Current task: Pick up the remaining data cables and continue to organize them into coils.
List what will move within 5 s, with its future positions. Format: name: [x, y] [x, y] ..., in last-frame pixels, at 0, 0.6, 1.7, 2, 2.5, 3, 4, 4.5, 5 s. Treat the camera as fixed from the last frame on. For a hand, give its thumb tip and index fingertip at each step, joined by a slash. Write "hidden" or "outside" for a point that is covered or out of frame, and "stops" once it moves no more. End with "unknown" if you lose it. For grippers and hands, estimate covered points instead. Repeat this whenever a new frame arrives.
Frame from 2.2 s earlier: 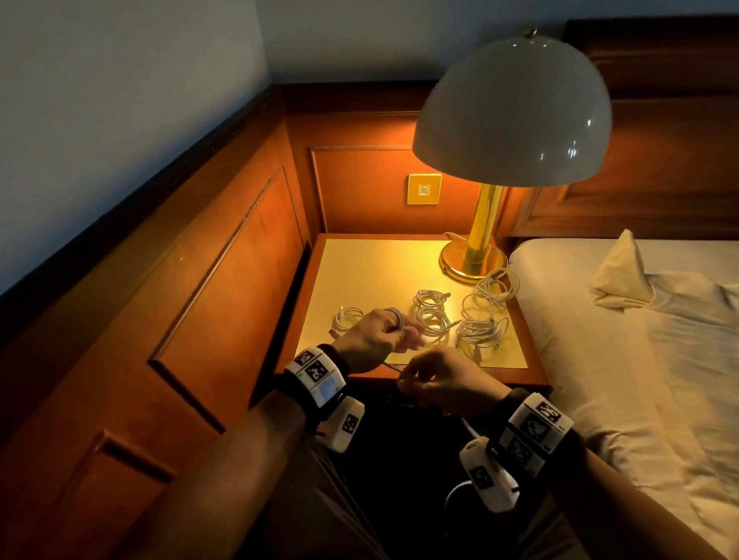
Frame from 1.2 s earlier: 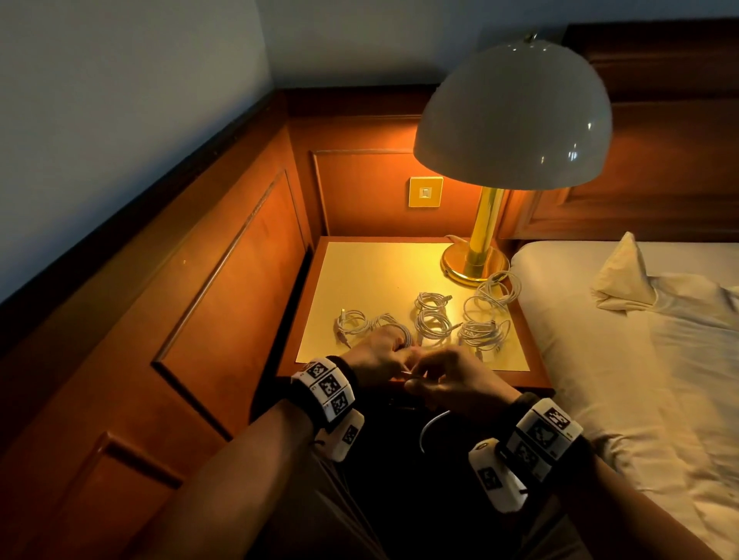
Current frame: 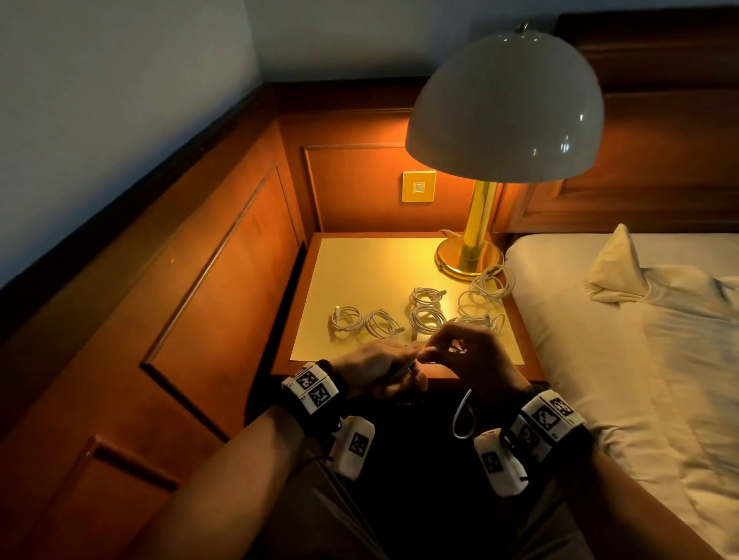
grey-white data cable: [411, 360] [408, 329] [408, 327] [392, 323] [405, 350] [414, 345] [400, 331] [410, 333] [422, 318]
left hand: [419, 342]/[424, 380] [422, 313]/[437, 321] [399, 292]/[423, 306] [410, 318]/[414, 341] [419, 292]/[435, 349] [400, 317]/[421, 333] [389, 294]/[404, 302] [400, 297]/[406, 297] [401, 336]/[407, 331]
right hand: [424, 356]/[428, 350] [403, 380]/[391, 370] [414, 372]/[401, 378] [404, 374]/[398, 378] [410, 347]/[413, 337] [424, 306]/[430, 311] [431, 329]/[421, 290] [422, 306]/[415, 304] [445, 290]/[431, 295]

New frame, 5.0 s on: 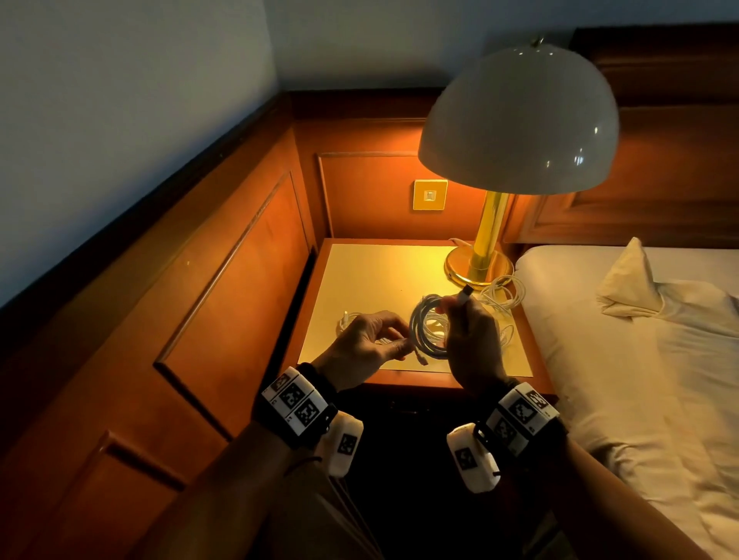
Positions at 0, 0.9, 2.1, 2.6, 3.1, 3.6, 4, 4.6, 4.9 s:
grey-white data cable: [431, 327] [425, 328] [429, 340] [450, 346] [455, 344] [439, 352] [429, 335] [399, 288] [394, 303]
left hand: [410, 344]/[416, 340] [419, 326]/[409, 332] [428, 330]/[415, 325] [438, 346]/[448, 361] [440, 365]/[455, 369] [410, 369]/[424, 380] [416, 328]/[417, 340] [390, 283]/[386, 291] [389, 297]/[379, 300]
right hand: [455, 300]/[441, 304] [444, 303]/[435, 306] [449, 319]/[432, 318] [467, 314]/[450, 324] [464, 305]/[456, 316] [450, 316]/[444, 317] [449, 303]/[442, 311] [496, 276]/[499, 277] [505, 285]/[518, 292]

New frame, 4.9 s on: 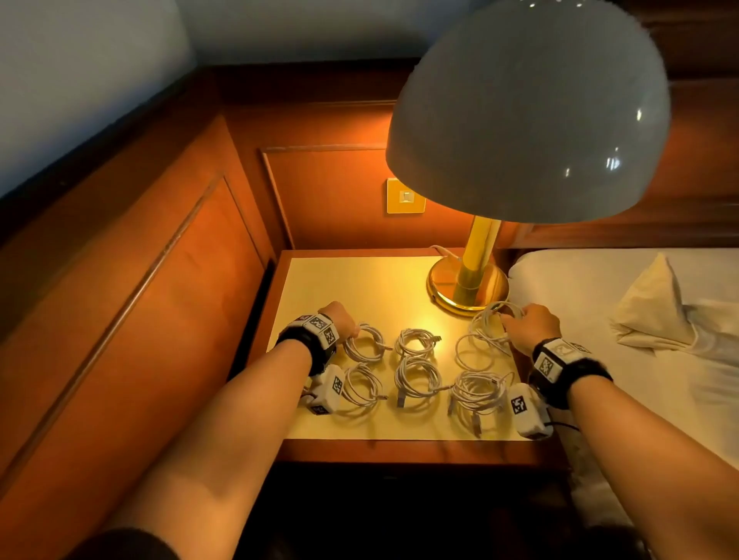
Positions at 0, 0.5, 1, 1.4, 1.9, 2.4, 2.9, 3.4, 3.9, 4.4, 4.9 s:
grey-white data cable: [365, 343] [364, 341] [359, 355] [354, 376] stops
white data cable: [486, 331] [494, 316] [458, 351] [372, 503] outside outside outside outside outside [379, 548] [376, 505]
left hand: [360, 332]/[347, 338] [354, 321]/[344, 326] [401, 327]/[407, 324] [313, 418]/[316, 417] [387, 474]/[403, 480] [361, 467]/[375, 474] [374, 501]/[380, 487] [329, 467]/[337, 508] [348, 468]/[361, 490] [347, 485]/[335, 472] [385, 491]/[387, 492]
right hand: [503, 314]/[518, 320] [523, 302]/[519, 316] [504, 340]/[491, 334] [452, 478]/[453, 464] [384, 506]/[381, 497] [442, 459]/[433, 457] [413, 471]/[414, 414] [363, 528]/[350, 499] [363, 531]/[367, 476] [407, 483]/[397, 491] [402, 477]/[392, 473]

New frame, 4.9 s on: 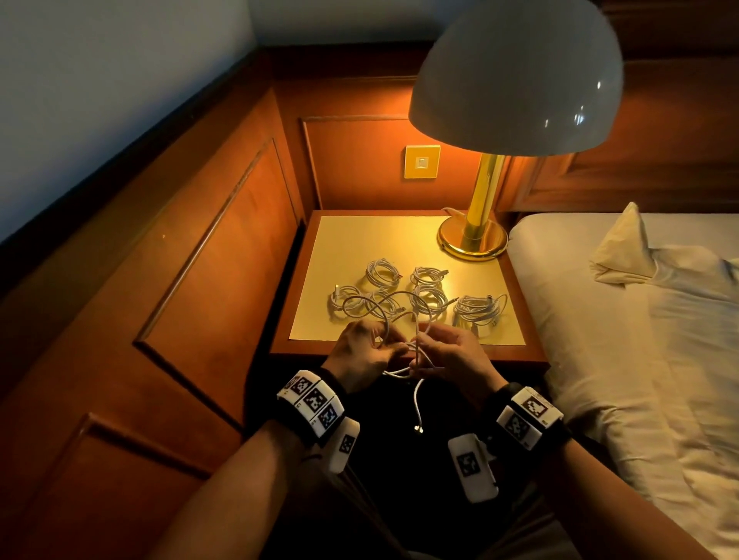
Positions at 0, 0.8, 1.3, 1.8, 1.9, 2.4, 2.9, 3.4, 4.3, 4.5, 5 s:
white data cable: [401, 335] [397, 333] [395, 330] [386, 344] [385, 334] [411, 344] [394, 330] [399, 372] [405, 289] [423, 379] [409, 345]
left hand: [405, 346]/[406, 346] [406, 331]/[400, 333] [358, 316]/[359, 320] [361, 354]/[343, 342] [372, 346]/[340, 333] [400, 339]/[405, 340] [370, 301]/[382, 307] [377, 317]/[379, 327] [345, 302]/[346, 324] [387, 306]/[382, 336] [425, 306]/[454, 327]
right hand: [418, 334]/[410, 336] [419, 325]/[420, 338] [447, 346]/[444, 351] [427, 317]/[432, 333] [425, 319]/[431, 334] [428, 301]/[434, 315] [400, 346]/[407, 323] [438, 300]/[432, 313] [475, 284]/[457, 299] [422, 324]/[416, 295] [404, 321]/[402, 313]

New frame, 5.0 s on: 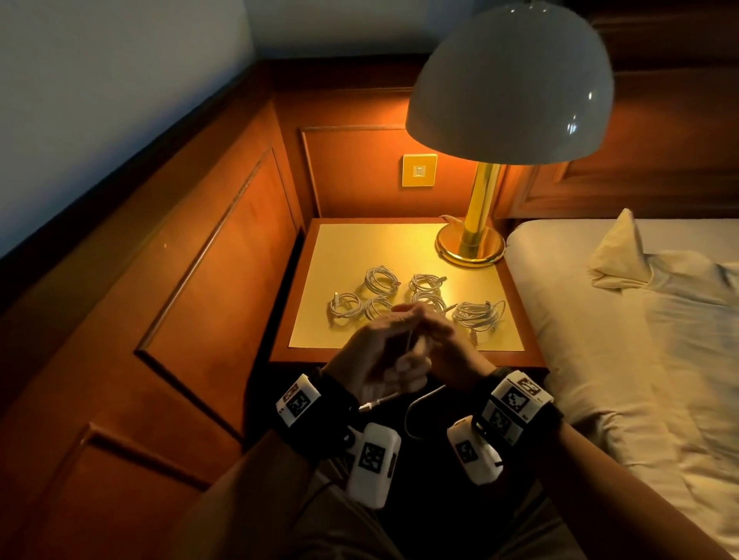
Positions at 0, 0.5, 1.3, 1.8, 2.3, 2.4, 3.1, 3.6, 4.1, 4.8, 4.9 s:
white data cable: [409, 352] [393, 326] [421, 335] [404, 317] [428, 337] [430, 337] [410, 333] [406, 309] [406, 320] [390, 306] [387, 306]
left hand: [424, 313]/[453, 334] [400, 287]/[414, 284] [423, 300]/[440, 321] [412, 322]/[413, 337] [436, 311]/[447, 342] [435, 302]/[459, 330] [424, 304]/[426, 347] [407, 273]/[436, 296] [410, 297]/[405, 342] [402, 285]/[414, 306] [412, 308]/[402, 337]
right hand: [403, 328]/[401, 320] [402, 362]/[393, 350] [429, 306]/[420, 302] [402, 353]/[404, 356] [435, 299]/[425, 308] [427, 309]/[416, 313] [423, 324]/[428, 318] [402, 330]/[397, 355] [420, 312]/[417, 329] [397, 363]/[385, 362] [399, 358]/[391, 358]

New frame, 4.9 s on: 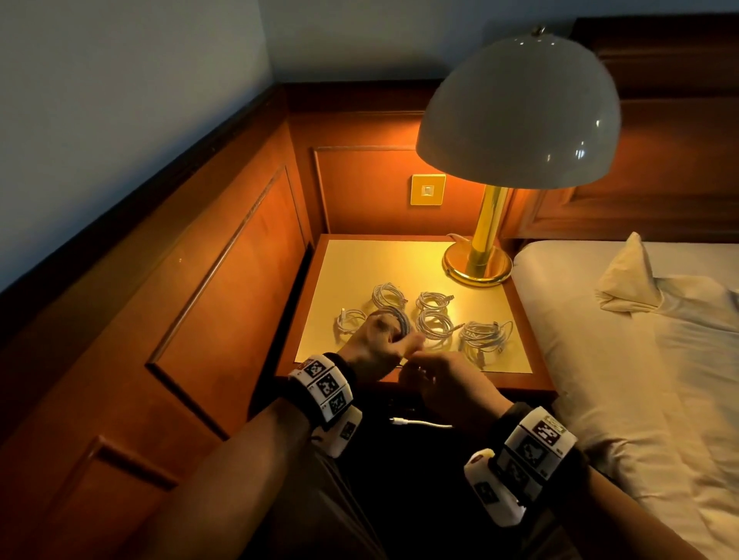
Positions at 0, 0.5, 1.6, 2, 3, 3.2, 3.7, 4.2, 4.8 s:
white data cable: [395, 324] [415, 346] [413, 362] [433, 350] [417, 329] [413, 334] [421, 341] [432, 332] [428, 331]
left hand: [421, 327]/[410, 357] [410, 313]/[383, 348] [408, 278]/[430, 349] [415, 317]/[432, 338] [400, 294]/[413, 300] [401, 300]/[412, 308] [410, 313]/[427, 326] [392, 319]/[391, 319] [426, 322]/[419, 329]
right hand: [407, 378]/[398, 378] [429, 320]/[420, 316] [423, 339]/[430, 327] [441, 300]/[448, 302] [415, 342]/[430, 289] [419, 329]/[419, 291] [436, 319]/[431, 314] [449, 310]/[446, 305] [437, 312]/[439, 311]

